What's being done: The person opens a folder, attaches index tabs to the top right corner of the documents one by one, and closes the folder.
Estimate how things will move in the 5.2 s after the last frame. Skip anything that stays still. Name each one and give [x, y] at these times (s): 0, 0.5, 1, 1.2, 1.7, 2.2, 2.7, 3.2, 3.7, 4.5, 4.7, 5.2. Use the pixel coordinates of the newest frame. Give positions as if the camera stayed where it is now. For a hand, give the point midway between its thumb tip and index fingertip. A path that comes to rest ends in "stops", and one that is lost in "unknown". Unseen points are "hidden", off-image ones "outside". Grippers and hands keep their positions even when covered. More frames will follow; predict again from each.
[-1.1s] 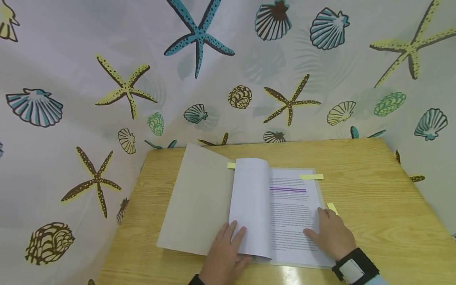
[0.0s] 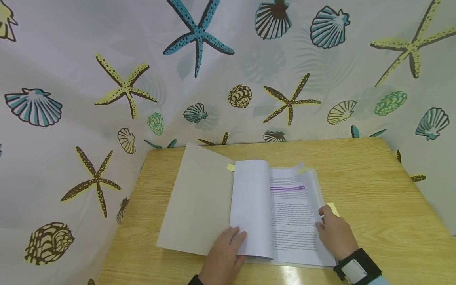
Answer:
page with purple highlighting: [295, 213] [295, 213] [293, 211] [296, 213] [291, 213] [250, 207] [244, 208] [243, 210] [246, 207] stops
yellow index tab pad: [333, 209] [333, 209] [333, 209] [333, 209] [333, 209] [333, 209] [333, 209] [333, 209] [333, 209] [336, 210] [313, 213] [282, 233]
left hand: [246, 239] [246, 241] [247, 240] [250, 242] [252, 239] [238, 220] [243, 223] [260, 231] [263, 229] [265, 228] [265, 225] [268, 221]
right hand: [315, 214] [316, 216] [311, 203] [314, 200] [308, 196] [261, 211] [253, 217] [255, 220] [320, 205] [331, 212] [313, 214] [280, 227]

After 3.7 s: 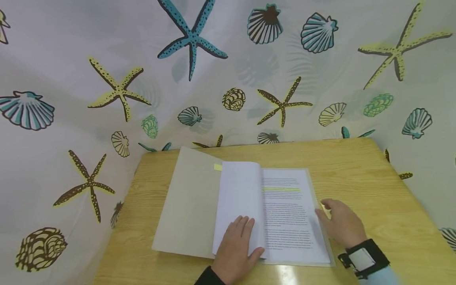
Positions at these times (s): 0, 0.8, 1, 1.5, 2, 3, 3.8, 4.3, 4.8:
yellow index tab pad: [326, 211] [327, 208] [306, 211] [274, 229] [273, 226] [271, 231] stops
left hand: [258, 229] [260, 228] [260, 225] [263, 221] [266, 220] [268, 226] stops
right hand: [313, 204] [324, 211] [306, 213] [275, 226] [278, 217] [275, 224] [275, 228] stops

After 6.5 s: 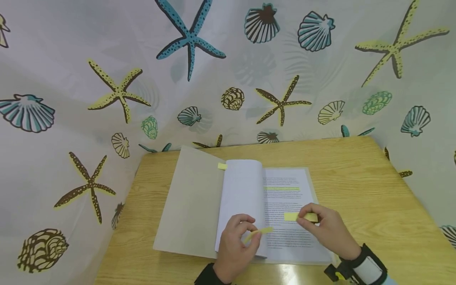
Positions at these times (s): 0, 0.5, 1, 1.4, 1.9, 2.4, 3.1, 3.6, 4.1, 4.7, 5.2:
yellow index tab pad: [300, 217] [334, 208] [328, 207] [334, 212] stops
single yellow index tab: [260, 232] [259, 230] [259, 230] [259, 230] [265, 229] [276, 227] [300, 178] [297, 173] stops
left hand: [258, 229] [258, 228] [259, 227] [260, 226] [266, 226] [265, 224] [277, 241] [285, 255] [280, 256] stops
right hand: [296, 215] [331, 208] [326, 206] [334, 210] [294, 211] [275, 222] [297, 177] [296, 171] [293, 172] stops

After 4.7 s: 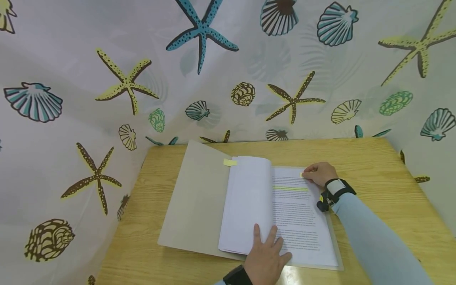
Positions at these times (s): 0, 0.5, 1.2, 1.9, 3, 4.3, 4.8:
beige document folder: [250, 209] [250, 209] [250, 209] [250, 209] [250, 209] hidden [260, 206]
single yellow index tab: [304, 174] [303, 175] [305, 175] [310, 169] [317, 178] stops
right hand: [301, 173] [302, 173] [303, 173] [305, 170] [319, 168] [324, 213] [303, 208]

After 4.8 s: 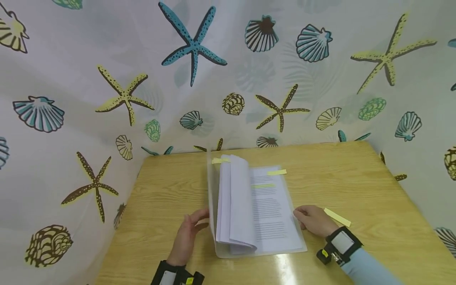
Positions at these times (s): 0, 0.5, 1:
beige document folder: [251, 207] [259, 203] [259, 207]
left hand: [203, 208] [247, 223] unknown
right hand: [293, 209] [293, 198] unknown

